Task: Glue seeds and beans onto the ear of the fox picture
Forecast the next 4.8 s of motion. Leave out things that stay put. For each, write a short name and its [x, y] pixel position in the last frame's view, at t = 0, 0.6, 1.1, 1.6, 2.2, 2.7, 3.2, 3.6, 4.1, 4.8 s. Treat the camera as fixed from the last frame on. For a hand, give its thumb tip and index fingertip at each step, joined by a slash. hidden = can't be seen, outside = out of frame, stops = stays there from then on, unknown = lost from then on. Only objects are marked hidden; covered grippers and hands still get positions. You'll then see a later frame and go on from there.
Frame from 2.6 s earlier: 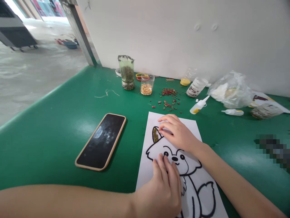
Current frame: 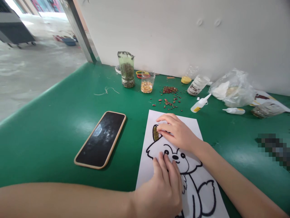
right hand: [161, 130]/[158, 134] [162, 130]/[160, 133] [161, 131]/[160, 134] [161, 132]/[159, 134] [175, 112]/[169, 104] [170, 113]/[165, 107] [172, 112]/[169, 113] [170, 115]/[168, 116] [163, 129]/[161, 131] [161, 129]/[161, 132]

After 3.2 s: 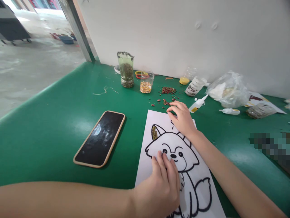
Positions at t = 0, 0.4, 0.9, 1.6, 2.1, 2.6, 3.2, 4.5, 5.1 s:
right hand: [170, 112]/[167, 113] [169, 115]/[167, 116] [162, 129]/[160, 130] [160, 129]/[159, 131] [159, 130]/[159, 132] [159, 129]/[160, 132] [159, 129]/[160, 132] [165, 107]/[165, 108] [162, 125]/[161, 127]

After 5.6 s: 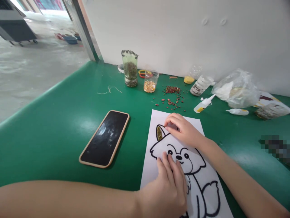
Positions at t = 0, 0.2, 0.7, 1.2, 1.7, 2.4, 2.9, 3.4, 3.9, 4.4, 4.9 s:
white glue bottle with yellow label: [203, 105] [203, 105] [203, 105] [203, 105] [203, 105] [203, 105] [203, 105] [203, 105] [203, 105] [203, 105] [182, 107]
right hand: [168, 127]/[166, 128] [168, 127]/[166, 129] [165, 127]/[165, 130] [164, 128]/[164, 130] [164, 127]/[163, 130] [165, 128]/[164, 131] [175, 117]/[172, 118] [177, 101]/[174, 100] [172, 98]/[171, 101] [204, 105]/[226, 90] [185, 110]/[186, 106]

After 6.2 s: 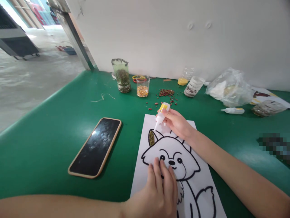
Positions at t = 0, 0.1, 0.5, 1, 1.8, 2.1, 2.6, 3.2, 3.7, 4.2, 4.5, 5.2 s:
white glue bottle with yellow label: [161, 114] [162, 114] [161, 115] [160, 117] [160, 116] [159, 116] [160, 117] [160, 116] [161, 118] [159, 121] [173, 108] [188, 101]
right hand: [163, 109]/[160, 110] [161, 109]/[160, 109] [159, 111]/[159, 109] [158, 113]/[158, 112] [156, 114]/[159, 115] [156, 114]/[159, 115] [156, 114]/[159, 114] [157, 114]/[159, 114] [156, 121]/[161, 120] [154, 127]/[158, 123] [171, 102]/[172, 106] [183, 103]/[191, 97]

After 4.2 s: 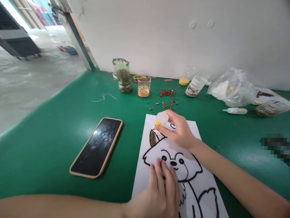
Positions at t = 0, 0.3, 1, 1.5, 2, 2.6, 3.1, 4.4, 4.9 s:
white glue bottle with yellow label: [161, 121] [175, 108] [190, 100] [186, 102] stops
right hand: [156, 127]/[159, 123] [173, 102]/[173, 106] [184, 102]/[192, 97] [192, 98]/[194, 95] [174, 108]/[170, 110] [174, 109]/[173, 111] [161, 127]/[159, 129] [159, 133]/[159, 135] [158, 133]/[158, 135]

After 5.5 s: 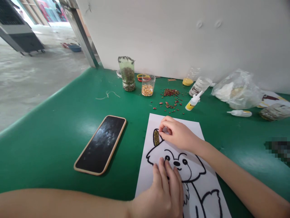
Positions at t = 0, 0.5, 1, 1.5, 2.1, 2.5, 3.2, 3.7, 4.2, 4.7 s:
white glue bottle with yellow label: [193, 102] [193, 102] [193, 102] [193, 102] [193, 102] [193, 102] [193, 102] [193, 102] [187, 103] [172, 124]
right hand: [162, 133]/[162, 134] [163, 133]/[162, 134] [162, 133]/[162, 134] [162, 133]/[162, 134] [162, 133]/[162, 135] [162, 133]/[162, 134] [196, 100]/[196, 106] [191, 106]/[202, 98] [188, 105]/[187, 102] [172, 116]/[169, 120]

